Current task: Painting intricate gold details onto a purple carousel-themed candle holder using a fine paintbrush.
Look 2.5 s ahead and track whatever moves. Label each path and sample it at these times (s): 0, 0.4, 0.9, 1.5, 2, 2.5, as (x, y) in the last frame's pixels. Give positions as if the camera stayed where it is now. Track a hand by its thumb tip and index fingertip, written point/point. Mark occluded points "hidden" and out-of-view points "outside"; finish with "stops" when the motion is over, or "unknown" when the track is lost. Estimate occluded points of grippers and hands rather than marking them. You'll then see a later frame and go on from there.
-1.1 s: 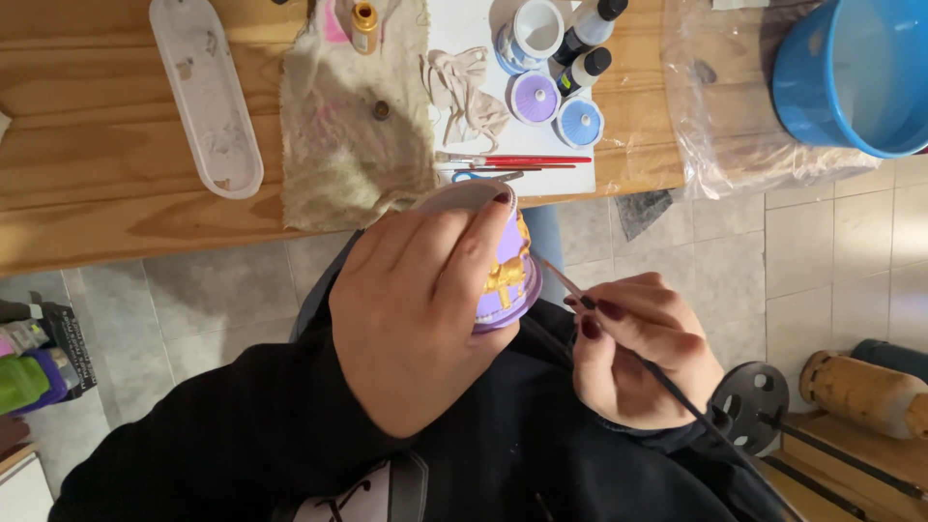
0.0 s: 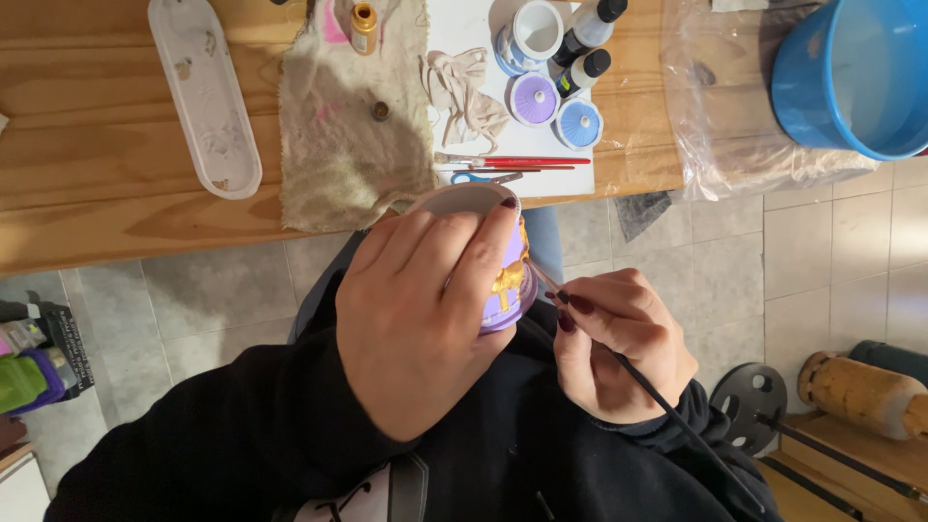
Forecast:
purple carousel candle holder: (486, 262) (485, 264) (485, 262) (485, 259) (487, 271) (483, 286)
fine black-handled paintbrush: (644, 384) (650, 383) (656, 387) (704, 384) (693, 379) (665, 381)
left hand: (508, 297)/(512, 203) (508, 292)/(513, 205) (508, 292)/(509, 204) (495, 302)/(503, 204) (474, 323)/(485, 207) (477, 346)/(496, 217)
right hand: (563, 303)/(587, 303) (566, 303)/(587, 305) (565, 303)/(588, 301) (609, 305)/(638, 303) (613, 321)/(634, 325) (571, 323)/(595, 331)

